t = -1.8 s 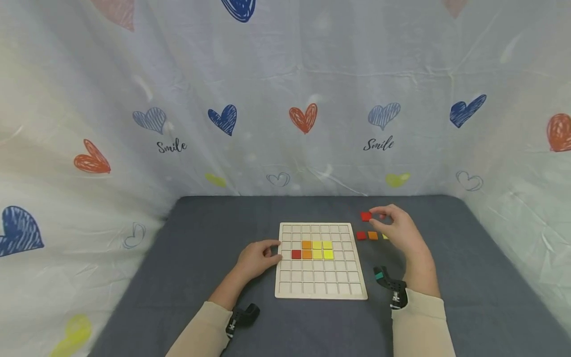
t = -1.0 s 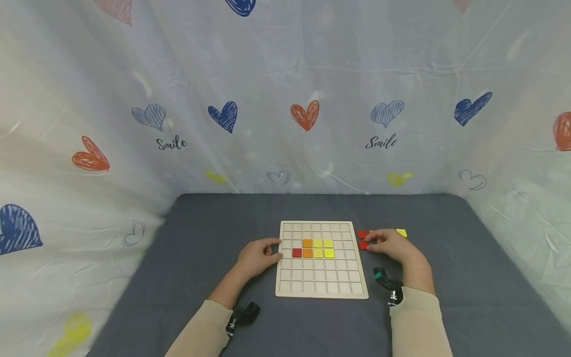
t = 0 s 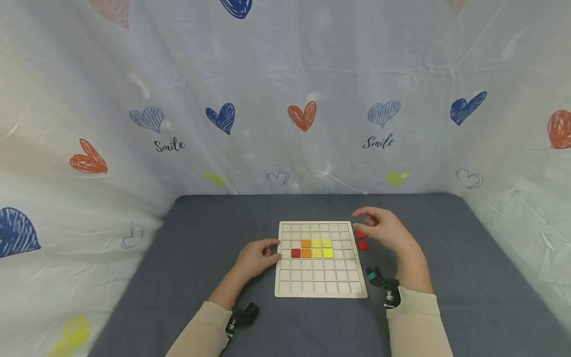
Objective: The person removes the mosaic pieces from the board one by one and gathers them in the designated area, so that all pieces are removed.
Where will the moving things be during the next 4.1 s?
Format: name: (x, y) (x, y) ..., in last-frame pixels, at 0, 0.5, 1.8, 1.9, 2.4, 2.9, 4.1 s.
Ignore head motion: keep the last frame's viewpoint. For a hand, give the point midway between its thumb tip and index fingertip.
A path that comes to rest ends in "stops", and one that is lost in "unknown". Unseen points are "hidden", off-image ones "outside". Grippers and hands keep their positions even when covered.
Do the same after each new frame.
orange mosaic tile: (306, 243) (306, 243) (304, 242) (304, 242) (306, 232) (320, 216) (387, 226)
right hand: (351, 222) (319, 231) (304, 242) (304, 242) (306, 233) (322, 218) (387, 227)

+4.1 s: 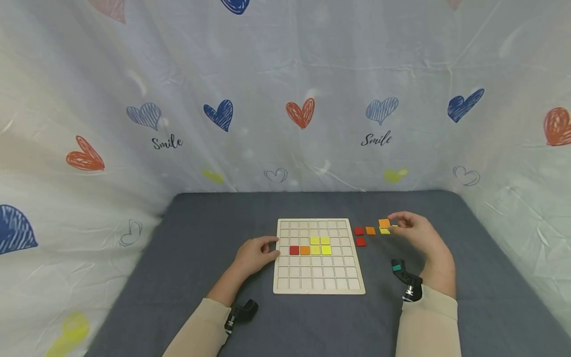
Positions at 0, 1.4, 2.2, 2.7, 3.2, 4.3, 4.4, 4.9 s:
orange mosaic tile: (385, 223) (374, 241) stops
pale yellow mosaic tile: (315, 241) (315, 241) (315, 241) (315, 241) (314, 240) (340, 211) (345, 209) (372, 208)
right hand: (385, 224) (375, 213) (329, 221) (314, 240) (312, 239) (342, 212) (347, 210) (374, 209)

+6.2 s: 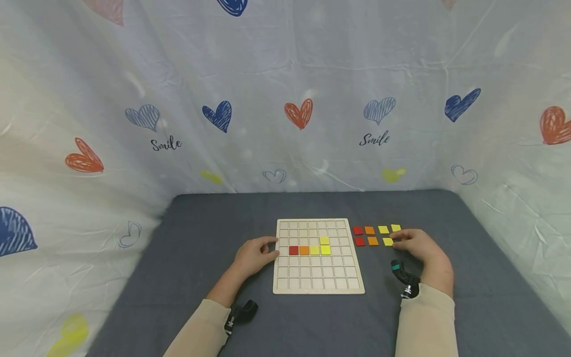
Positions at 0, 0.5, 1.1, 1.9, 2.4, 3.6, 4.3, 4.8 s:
bright yellow mosaic tile: (324, 241) (324, 241) (324, 241) (324, 241) (323, 240) (343, 215) (383, 213) (402, 230)
right hand: (391, 241) (388, 234) (359, 220) (325, 240) (324, 240) (346, 217) (387, 215) (405, 230)

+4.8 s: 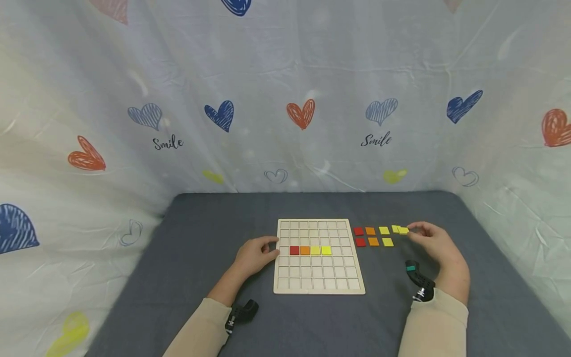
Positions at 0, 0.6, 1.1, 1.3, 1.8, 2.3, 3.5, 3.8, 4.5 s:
right hand: (406, 231) (408, 241) (401, 227) (390, 220) (358, 215) (319, 228) (298, 255) (294, 254) (300, 244)

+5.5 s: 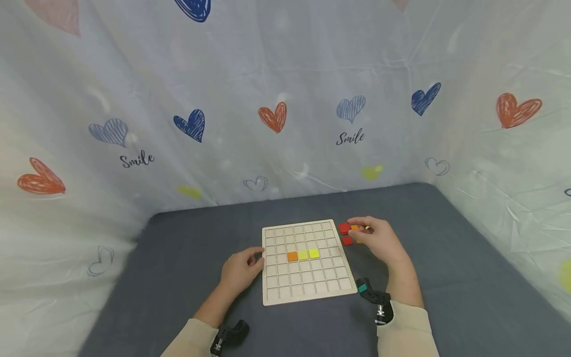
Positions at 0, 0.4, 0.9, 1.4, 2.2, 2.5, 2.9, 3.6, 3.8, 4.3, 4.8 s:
red mosaic tile: (345, 227) (356, 245) (352, 253) stops
orange mosaic tile: (293, 257) (293, 257) (293, 257) (293, 257) (293, 257) (292, 255) (290, 253) (299, 229) (309, 224) (351, 220) (365, 245)
right hand: (347, 228) (356, 245) (355, 252) (338, 229) (294, 251) (293, 257) (289, 253) (299, 230) (310, 225) (351, 221) (368, 245)

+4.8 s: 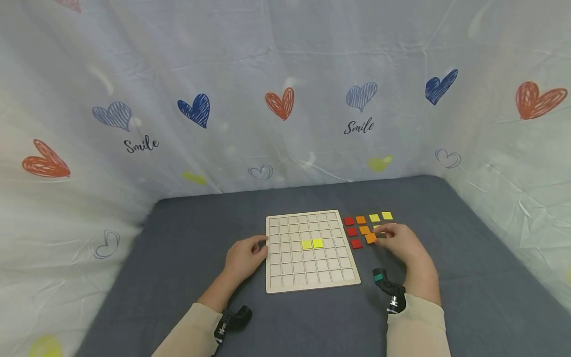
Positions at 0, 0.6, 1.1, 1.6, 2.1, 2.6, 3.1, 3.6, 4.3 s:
pale yellow mosaic tile: (307, 244) (307, 244) (307, 244) (307, 244) (307, 244) (306, 243) (306, 242) (312, 224) (368, 219)
right hand: (373, 238) (372, 237) (355, 220) (326, 222) (306, 244) (306, 245) (305, 243) (313, 226) (369, 221)

